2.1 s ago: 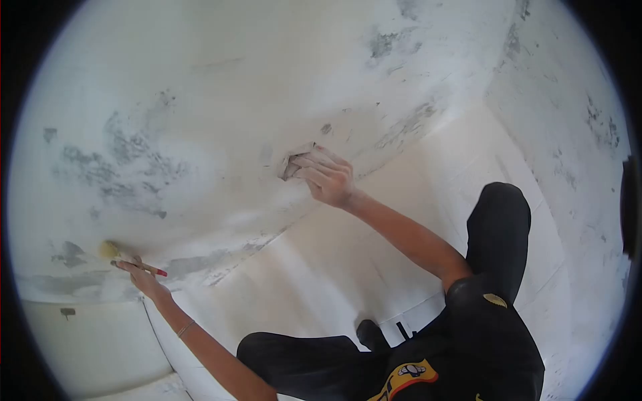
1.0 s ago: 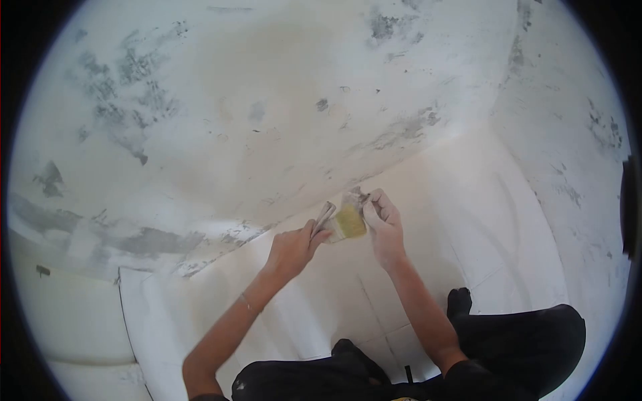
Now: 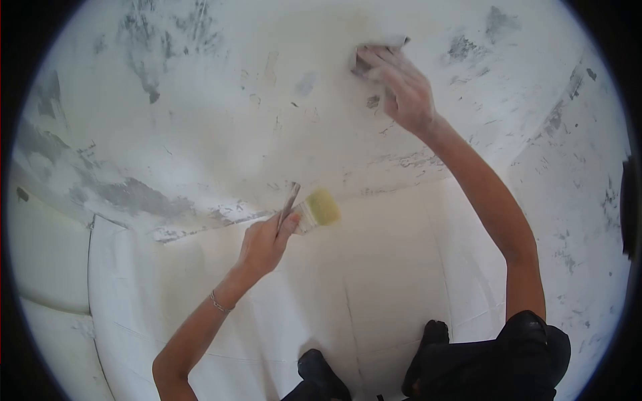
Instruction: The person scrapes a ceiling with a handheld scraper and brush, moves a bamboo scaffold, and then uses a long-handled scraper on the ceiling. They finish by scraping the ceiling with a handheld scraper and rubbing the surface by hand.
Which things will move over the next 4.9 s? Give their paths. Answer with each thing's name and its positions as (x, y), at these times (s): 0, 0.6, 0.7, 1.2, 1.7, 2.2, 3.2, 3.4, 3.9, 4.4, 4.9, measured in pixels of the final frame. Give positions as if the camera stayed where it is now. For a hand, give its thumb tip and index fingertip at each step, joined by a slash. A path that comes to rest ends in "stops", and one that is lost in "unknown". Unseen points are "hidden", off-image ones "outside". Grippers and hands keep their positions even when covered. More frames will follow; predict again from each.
paintbrush with yellow bristles: (310, 214) (306, 208) (306, 213) (304, 238) (306, 238) (309, 271) hidden hidden hidden hidden hidden
crumpled worn sandpaper: (373, 58) (367, 64) (359, 88) (354, 73) (360, 111) (363, 127) hidden hidden hidden hidden hidden
flat folded gray sandpaper: (289, 205) (286, 201) (287, 207) (284, 226) (288, 226) (298, 258) hidden hidden hidden hidden hidden
left hand: (295, 215)/(290, 220) (292, 208)/(287, 219) (292, 215)/(287, 227) (289, 237)/(284, 249) (290, 238)/(281, 251) (300, 277)/(290, 283) unknown
right hand: (366, 121)/(351, 123) (376, 87)/(362, 82) (370, 111)/(359, 109) (367, 113)/(348, 113) (374, 123)/(361, 124) (377, 148)/(356, 143) unknown

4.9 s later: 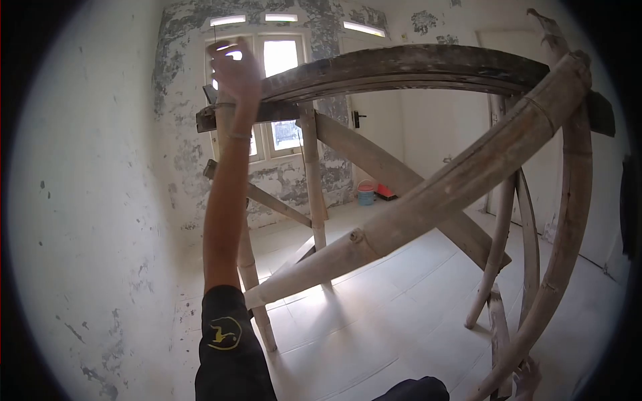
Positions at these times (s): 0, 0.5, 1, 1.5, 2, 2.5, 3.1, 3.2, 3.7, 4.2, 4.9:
long orange and black scraper: (212, 92) (207, 88) (239, 109) hidden hidden hidden hidden hidden hidden hidden hidden
left hand: (244, 42)/(230, 48) (208, 85)/(203, 92) (378, 49)/(367, 42) unknown
right hand: (534, 365)/(529, 359) (521, 364)/(522, 352) (524, 364)/(516, 361) unknown

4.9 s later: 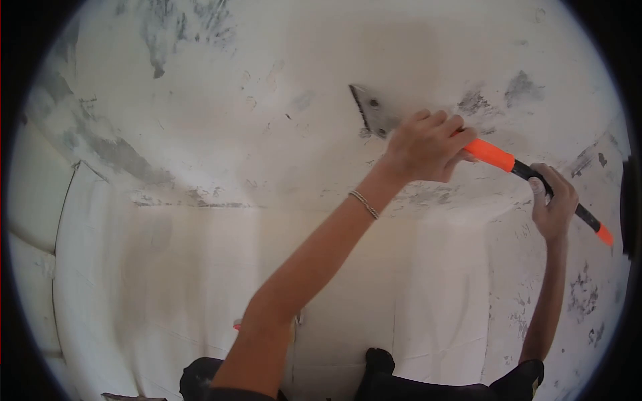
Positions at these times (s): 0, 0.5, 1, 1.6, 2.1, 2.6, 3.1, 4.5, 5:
long orange and black scraper: (505, 161) (471, 167) (477, 164) (460, 168) (481, 167) (475, 169) (457, 262) (250, 362) (250, 362)
left hand: (465, 150)/(458, 141) (441, 153)/(434, 144) (443, 152)/(436, 143) (426, 156)/(415, 145) (445, 158)/(442, 142) (437, 159)/(432, 145) (408, 263)/(403, 241) (257, 356)/(259, 348) (253, 357)/(259, 349)
right hand: (528, 176)/(530, 169) (504, 184)/(506, 177) (504, 180)/(507, 170) (493, 185)/(493, 174) (510, 182)/(511, 171) (505, 187)/(504, 176) (469, 263)/(470, 260) (326, 318)/(313, 318) (342, 322)/(330, 322)

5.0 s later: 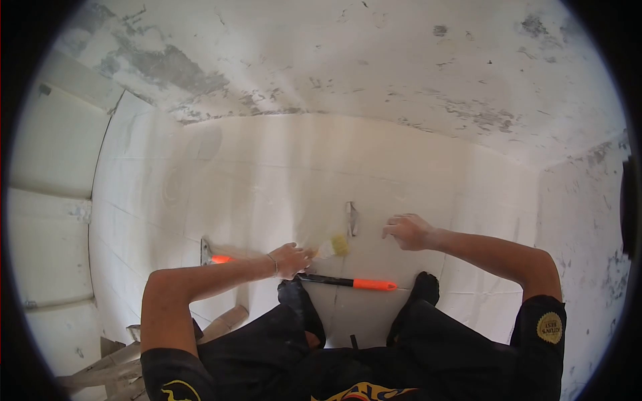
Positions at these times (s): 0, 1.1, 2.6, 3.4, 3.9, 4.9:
flat folded gray sandpaper: (304, 263) (374, 199) (423, 10) outside (374, 9) outside
left hand: (297, 272)/(304, 264) (368, 176)/(363, 172) (384, 168)/(385, 172) (385, 179)/(387, 182) (394, 185)/(394, 189) (403, 205)/(404, 207)
right hand: (398, 237)/(384, 237) (397, 191)/(392, 183) (433, 25)/(424, 27) (427, 1)/(411, 1) (393, 16)/(378, 12) outside

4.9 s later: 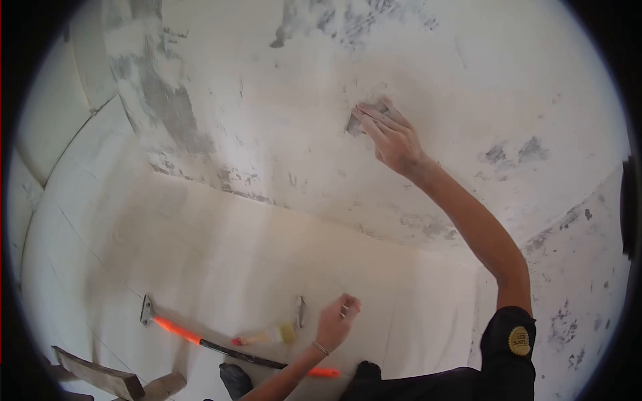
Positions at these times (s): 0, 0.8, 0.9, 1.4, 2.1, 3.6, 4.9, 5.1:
flat folded gray sandpaper: (367, 115) (379, 103) (385, 97) (390, 120) (391, 163) (430, 135) (431, 164) (416, 188)
left hand: (358, 303)/(357, 305) (363, 308)/(362, 310) (361, 309)/(360, 311) (363, 312)/(361, 315) (371, 315)/(369, 317) (405, 201)/(406, 166) (325, 271)/(331, 264) (330, 272)/(336, 266)
right hand: (379, 122)/(369, 118) (385, 111)/(370, 106) (386, 112)/(370, 105) (389, 133)/(373, 132) (399, 171)/(385, 166) (435, 146)/(427, 149) (430, 185)/(421, 175) (419, 197)/(409, 195)

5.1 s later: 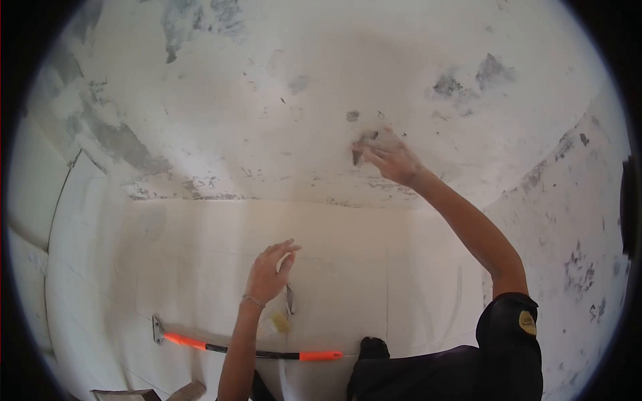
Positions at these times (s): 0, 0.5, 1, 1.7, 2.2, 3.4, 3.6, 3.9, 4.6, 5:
flat folded gray sandpaper: (367, 146) (364, 115) (394, 147) (361, 110) (371, 100) (340, 67) (306, 121) (294, 122) (339, 128) (422, 48)
left hand: (291, 256)/(297, 249) (310, 273)/(313, 268) (308, 275)/(310, 270) (301, 268)/(303, 264) (306, 275)/(308, 271) (317, 280)/(321, 276) (320, 280)/(323, 276) (330, 287)/(333, 281) (333, 292)/(335, 287) (357, 281)/(361, 275)
right hand: (374, 155)/(361, 155) (372, 140)/(358, 134) (401, 152)/(395, 157) (370, 120)/(356, 122) (381, 115)/(370, 113) (343, 96)/(330, 95) (322, 125)/(299, 116) (312, 126)/(286, 117) (349, 136)/(329, 126) (427, 68)/(418, 57)

